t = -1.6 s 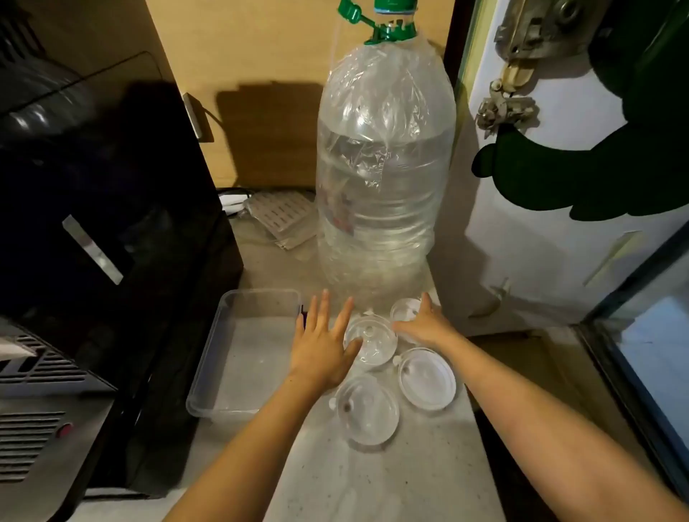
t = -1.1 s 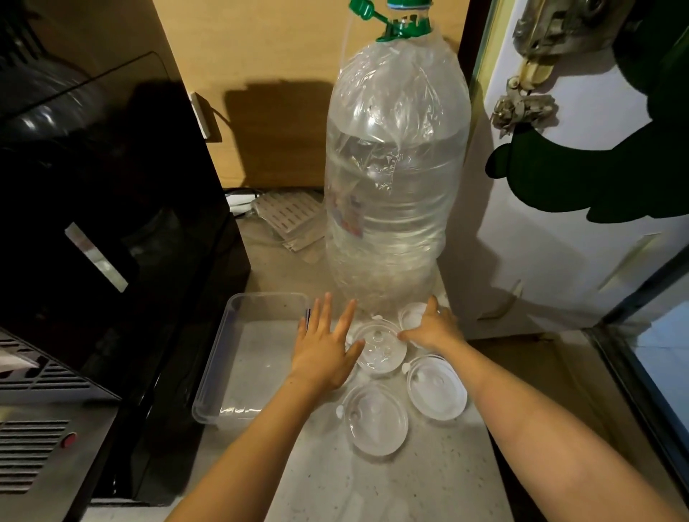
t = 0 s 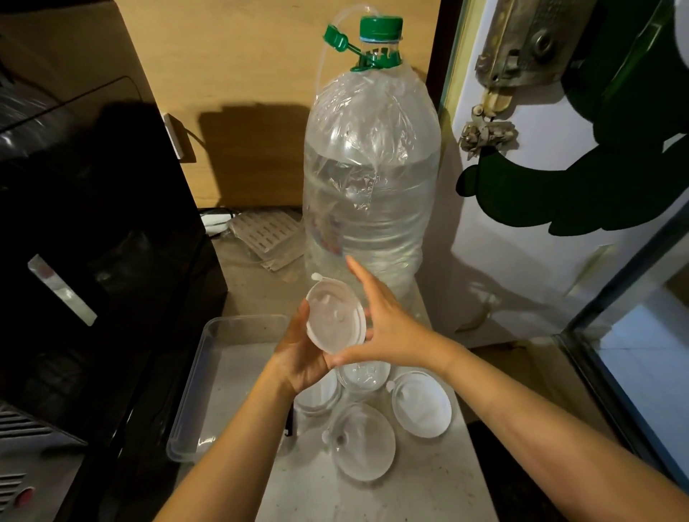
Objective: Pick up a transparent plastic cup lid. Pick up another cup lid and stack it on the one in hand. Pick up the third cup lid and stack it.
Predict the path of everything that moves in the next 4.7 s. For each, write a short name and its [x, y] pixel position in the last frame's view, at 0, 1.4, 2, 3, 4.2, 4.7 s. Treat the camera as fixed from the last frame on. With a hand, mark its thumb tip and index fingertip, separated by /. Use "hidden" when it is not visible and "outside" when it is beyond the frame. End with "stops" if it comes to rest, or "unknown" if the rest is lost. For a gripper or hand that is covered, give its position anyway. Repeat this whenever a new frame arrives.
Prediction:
transparent plastic cup lid: [335, 316] [339, 356] [332, 348] hidden hidden hidden
transparent plastic cup lid: [421, 404] [424, 346] [346, 342] [285, 365] [293, 361] [330, 344]
transparent plastic cup lid: [364, 369] [364, 369] [364, 369] [364, 369] [375, 328] [346, 336]
left hand: [317, 303]/[362, 295] [324, 362]/[363, 335] [329, 357]/[366, 331] [276, 369]/[311, 331] [290, 361]/[313, 332] [321, 325]/[354, 310]
right hand: [329, 357]/[347, 249] [400, 381]/[431, 298] [316, 382]/[350, 278] [343, 366]/[364, 313] [362, 357]/[381, 283] [334, 387]/[337, 271]

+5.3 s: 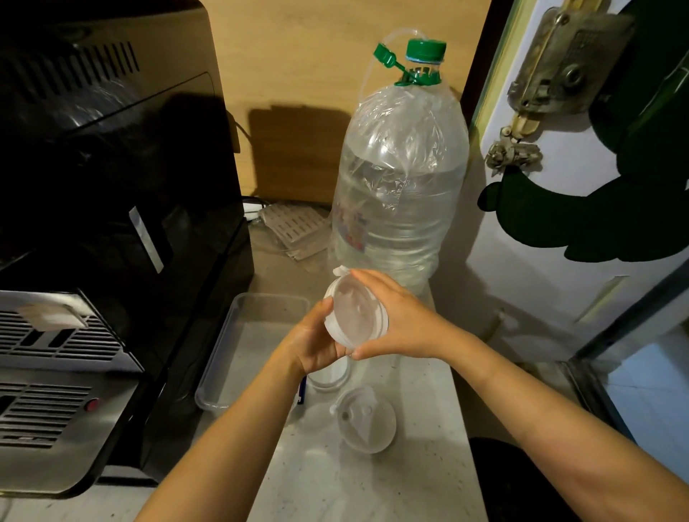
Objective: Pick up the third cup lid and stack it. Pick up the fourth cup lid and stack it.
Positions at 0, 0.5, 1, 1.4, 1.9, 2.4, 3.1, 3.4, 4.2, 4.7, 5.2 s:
transparent plastic cup lid: [356, 311] [343, 315] [327, 358] [326, 372] [328, 353] hidden hidden hidden hidden hidden hidden
transparent plastic cup lid: [366, 420] [366, 420] [366, 420] [354, 423] [389, 352] [364, 319] [356, 323] [350, 325] [293, 307] [277, 318] [291, 319]
transparent plastic cup lid: [328, 370] [328, 370] [328, 370] [328, 370] [328, 370] [328, 370] [328, 370] [328, 370] [328, 370] [324, 359] [339, 349]
left hand: [342, 300]/[376, 292] [336, 309]/[364, 301] [314, 352]/[343, 331] [312, 359]/[337, 340] [317, 350]/[339, 327] [347, 334]/[369, 314] [357, 335]/[370, 312] [353, 335]/[366, 311] [282, 318]/[296, 294] [270, 327]/[281, 303] [287, 329]/[296, 308]
right hand: [347, 353]/[340, 265] [338, 357]/[340, 267] [354, 434]/[364, 353] [346, 460]/[346, 384] [370, 386]/[394, 305] [340, 349]/[365, 264] [332, 351]/[343, 272] [326, 355]/[337, 276] [326, 370]/[339, 315] [311, 389]/[333, 336] [329, 375]/[349, 331]

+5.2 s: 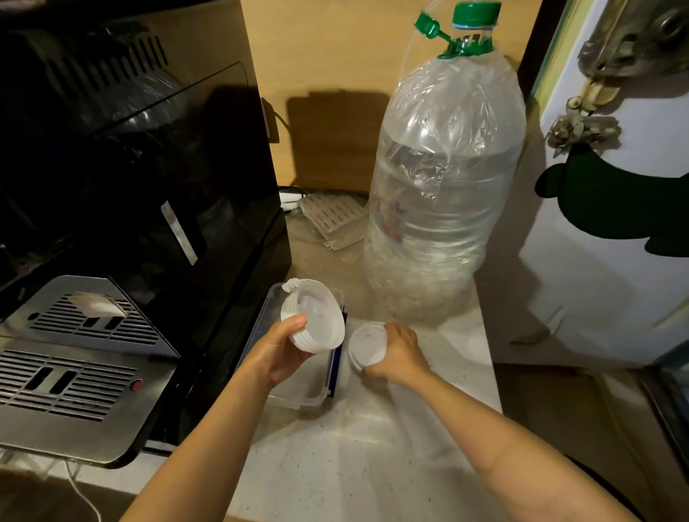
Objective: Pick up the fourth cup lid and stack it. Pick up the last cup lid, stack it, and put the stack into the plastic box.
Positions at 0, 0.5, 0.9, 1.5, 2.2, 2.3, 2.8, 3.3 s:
transparent plastic cup lid: [314, 315] [358, 301] [383, 296] [374, 291] hidden hidden hidden hidden
transparent plastic cup lid: [368, 346] [420, 302] [423, 293] [399, 288] [400, 283] [399, 283] [383, 291] [301, 290]
left hand: [312, 324]/[325, 301] [367, 310]/[363, 287] [402, 310]/[398, 280] [397, 304]/[405, 280] [382, 300]/[401, 280] [383, 298]/[404, 280] [375, 299]/[397, 287] [320, 312]/[286, 275]
right hand: [361, 370]/[383, 325] [409, 333]/[421, 273] [408, 321]/[412, 262] [393, 316]/[386, 248] [369, 325]/[393, 231] [368, 326]/[391, 234] [361, 338]/[371, 248] [296, 302]/[301, 281]

